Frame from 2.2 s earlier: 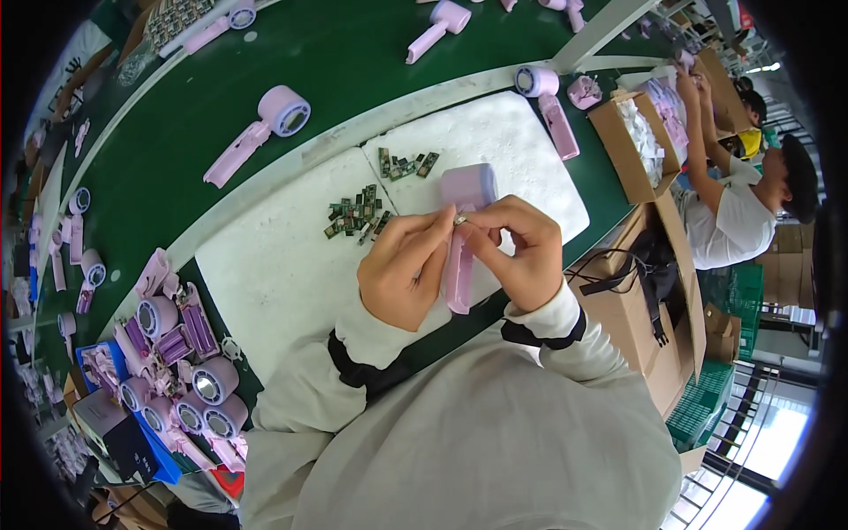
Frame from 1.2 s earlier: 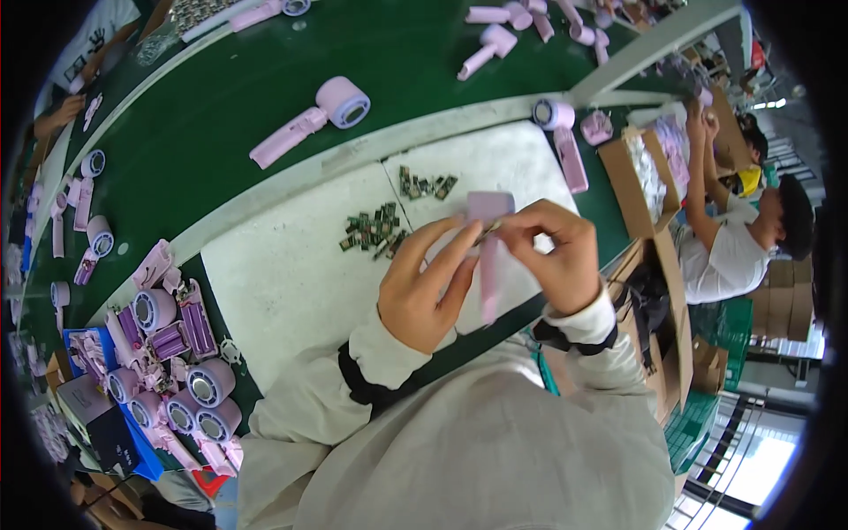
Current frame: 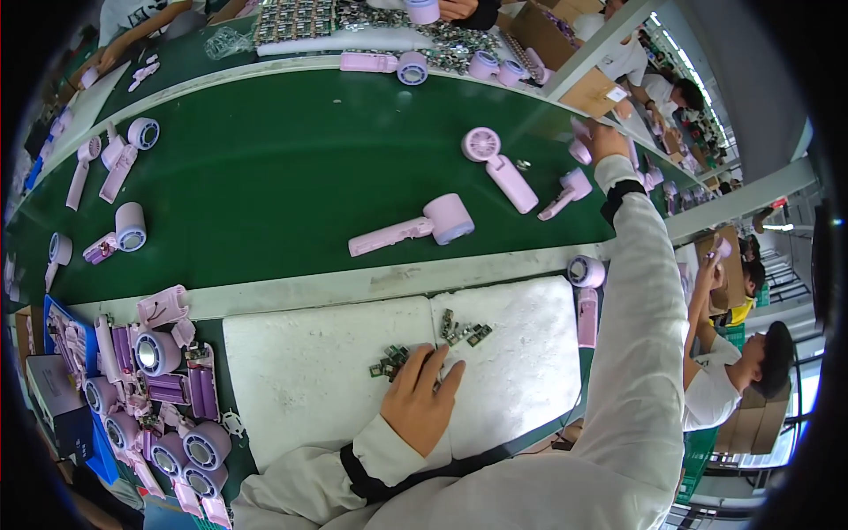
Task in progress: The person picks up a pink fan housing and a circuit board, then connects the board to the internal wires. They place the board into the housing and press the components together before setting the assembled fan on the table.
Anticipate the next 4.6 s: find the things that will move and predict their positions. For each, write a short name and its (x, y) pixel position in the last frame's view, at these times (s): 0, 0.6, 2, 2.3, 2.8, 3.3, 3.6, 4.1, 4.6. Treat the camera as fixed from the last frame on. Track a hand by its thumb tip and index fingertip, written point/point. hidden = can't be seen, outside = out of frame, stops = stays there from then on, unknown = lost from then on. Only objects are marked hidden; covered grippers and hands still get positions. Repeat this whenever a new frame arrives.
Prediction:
pink fan housing: (583, 140) (511, 382) (491, 397) stops
small green circuit board: hidden hidden (448, 378) (453, 388) (461, 395) (460, 400) (459, 411) (462, 394) (470, 389)
left hand: (438, 386)/(457, 367) (460, 390)/(465, 367) (462, 392)/(467, 370) (459, 395)/(469, 378) (465, 403)/(468, 386) (466, 412)/(463, 391) (468, 421)/(464, 401) (466, 411)/(466, 389) (465, 400)/(475, 382)
right hand: (581, 138)/(588, 127) (502, 434)/(499, 425) (476, 406)/(476, 392) (479, 408)/(475, 394) (477, 411)/(477, 390) (483, 422)/(485, 413) (492, 419)/(494, 408) (487, 412)/(485, 401) (483, 410)/(481, 400)

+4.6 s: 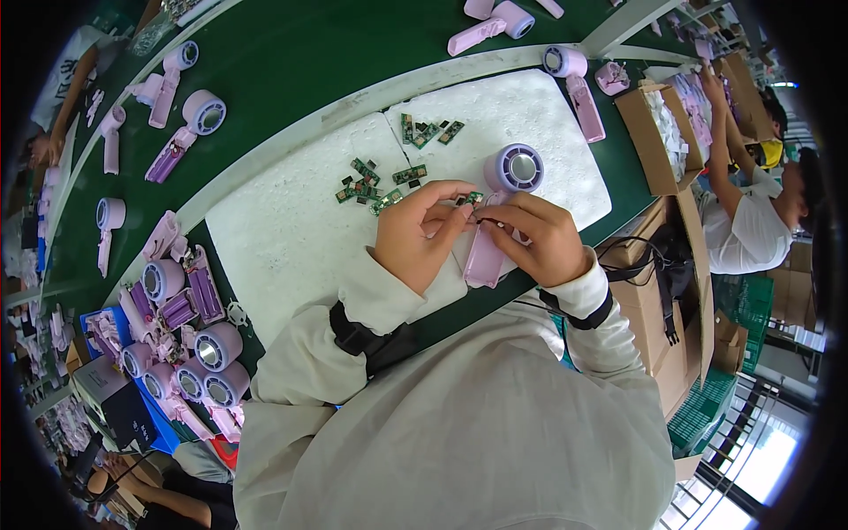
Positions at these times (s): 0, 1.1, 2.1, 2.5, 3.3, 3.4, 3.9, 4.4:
pink fan housing: (501, 209) (511, 222) (508, 230) (504, 228) (497, 227) (497, 226) (507, 222) (509, 223)
small green circuit board: (469, 199) (484, 234) (490, 241) (485, 231) (475, 220) (475, 219) (481, 217) (485, 219)
left hand: (466, 212)/(472, 190) (470, 240)/(482, 222) (475, 246)/(491, 233) (474, 235)/(487, 221) (464, 226)/(472, 211) (463, 225)/(472, 210) (469, 229)/(483, 209) (470, 231)/(486, 211)
right hand: (496, 225)/(489, 211) (497, 243)/(501, 225) (498, 251)/(506, 236) (495, 253)/(498, 238) (491, 249)/(486, 236) (490, 250)/(486, 237) (501, 235)/(500, 220) (506, 236)/(504, 222)

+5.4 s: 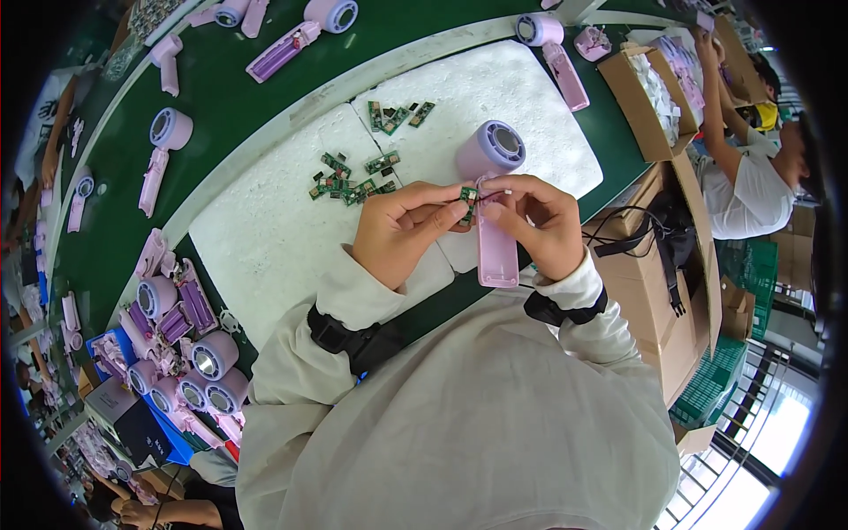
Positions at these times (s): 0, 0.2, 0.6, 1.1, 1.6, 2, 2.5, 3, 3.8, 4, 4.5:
pink fan housing: (494, 197) (489, 194) (493, 200) (491, 198) (493, 196) (482, 201) (522, 122) outside outside stops
pink fan housing: (256, 12) (256, 12) (256, 12) (256, 12) (256, 12) (256, 12) (256, 12) (256, 12) outside outside (465, 118)
small green circuit board: (466, 204) (460, 199) (464, 201) (466, 196) (472, 198) (471, 199) (513, 100) outside hidden hidden hidden
left hand: (457, 210)/(468, 188) (451, 204)/(463, 182) (455, 208)/(465, 184) (453, 209)/(462, 184) (454, 214)/(467, 185) (450, 218)/(465, 188) (423, 192)/(423, 159) (402, 186)/(410, 176) (408, 190)/(414, 174) (413, 185)/(419, 165) (422, 188)/(428, 163)
right hand: (493, 210)/(487, 193) (498, 207)/(487, 188) (494, 209)/(488, 198) (491, 212)/(490, 196) (492, 208)/(490, 195) (481, 211)/(482, 200) (538, 106)/(530, 101) outside outside outside (535, 178)/(541, 172)

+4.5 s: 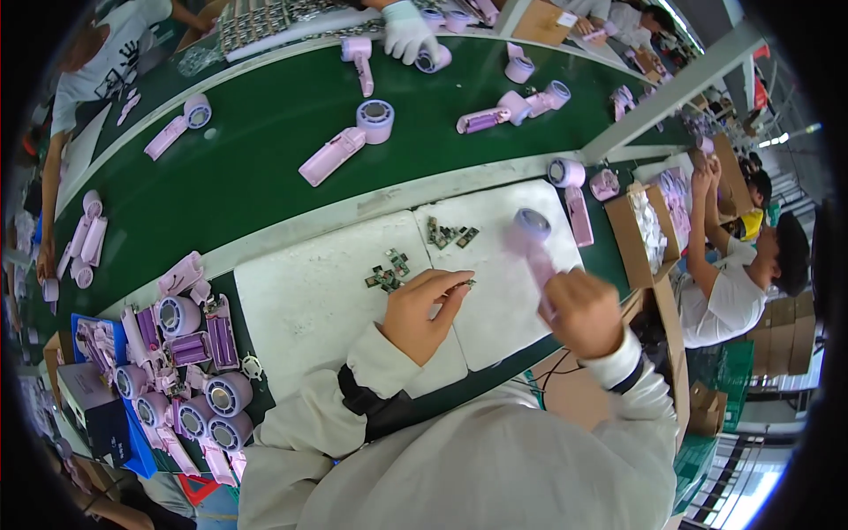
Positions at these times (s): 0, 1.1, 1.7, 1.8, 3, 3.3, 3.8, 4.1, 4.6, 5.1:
pink fan housing: (535, 254) (519, 281) (521, 282) (521, 282) (503, 307) (515, 292) (513, 296) (513, 300) (511, 308) (500, 304)
small green circuit board: (464, 284) hidden (469, 294) (467, 293) (458, 304) (458, 283) (476, 296) (483, 304) (487, 316) (478, 311)
left hand: (462, 295)/(471, 275) (477, 316)/(484, 299) (469, 304)/(475, 285) (470, 305)/(475, 286) (468, 314)/(464, 297) (467, 297)/(469, 277) (470, 303)/(475, 278) (473, 308)/(483, 293) (477, 320)/(487, 305) (470, 318)/(477, 300)
right hand: (549, 298)/(556, 293) (496, 292)/(494, 280) (503, 296)/(498, 282) (502, 294)/(497, 281) (484, 320)/(480, 304) (493, 304)/(495, 292) (494, 303)/(496, 291) (499, 311)/(502, 300) (499, 316)/(498, 305) (493, 314)/(491, 303)

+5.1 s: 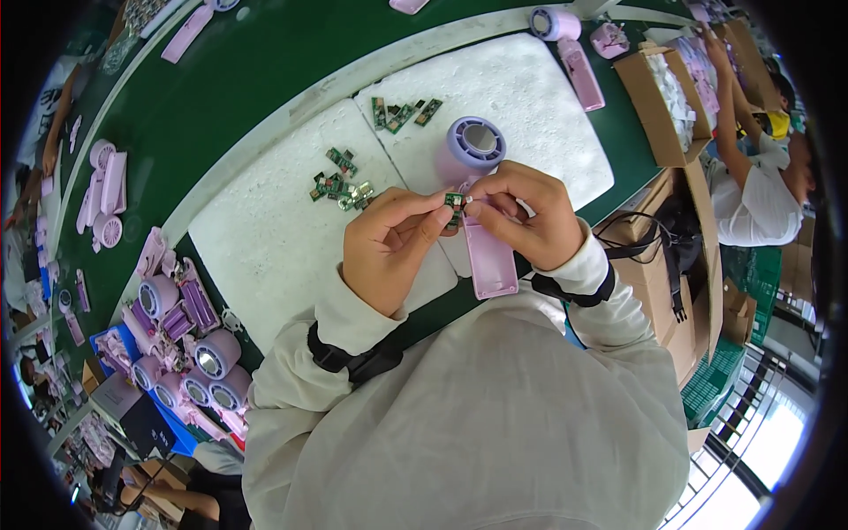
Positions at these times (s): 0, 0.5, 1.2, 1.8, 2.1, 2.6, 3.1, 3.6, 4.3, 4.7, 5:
pink fan housing: (481, 199) (478, 210) (479, 194) (473, 197) (473, 195) (477, 190) (475, 191) (528, 109) outside stops
pink fan housing: (409, 4) (409, 4) (409, 4) (409, 4) (409, 4) (409, 4) (409, 4) (409, 4) (409, 4) outside outside
small green circuit board: (454, 208) (456, 223) (451, 211) (441, 207) (445, 209) (456, 201) (466, 198) (521, 80) outside stops
left hand: (445, 219)/(451, 194) (447, 234)/(454, 211) (443, 222)/(447, 199) (430, 218)/(431, 200) (433, 216)/(434, 195) (446, 216)/(453, 193) (453, 225)/(464, 196) (445, 119)/(446, 92) (442, 144)/(447, 131) (443, 156)/(448, 140) (446, 148)/(451, 138)
right hand: (476, 209)/(472, 195) (473, 225)/(471, 210) (475, 213)/(463, 192) (467, 225)/(451, 202) (474, 221)/(462, 199) (481, 209)/(487, 185) (477, 217)/(489, 207) (546, 82)/(548, 67) outside outside outside

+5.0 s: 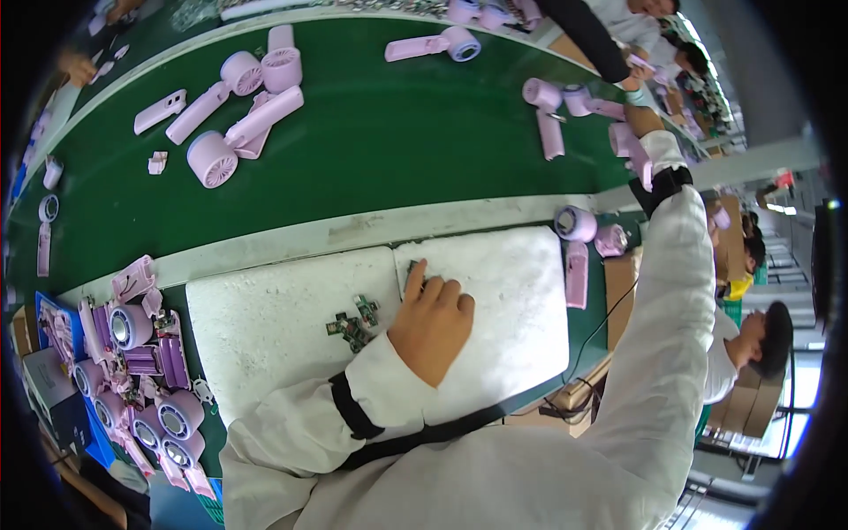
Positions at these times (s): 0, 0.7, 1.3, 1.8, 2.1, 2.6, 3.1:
pink fan housing: (633, 150) (580, 408) (515, 342) (536, 348) (514, 324) (505, 300) (481, 314)
small green circuit board: hidden hidden hidden hidden (485, 401) (471, 370) (463, 312)
left hand: (449, 315)/(456, 309) (454, 330)/(460, 326) (455, 390)/(458, 387) (480, 370)/(485, 362) (472, 404)/(482, 397) (460, 375)/(472, 366) (465, 332)/(469, 309)
right hand: (624, 117)/(628, 114) (572, 322)/(575, 321) (454, 263)/(478, 247) (527, 300)/(541, 266) (509, 328)/(530, 288) (494, 327)/(489, 313) (477, 332)/(478, 320)

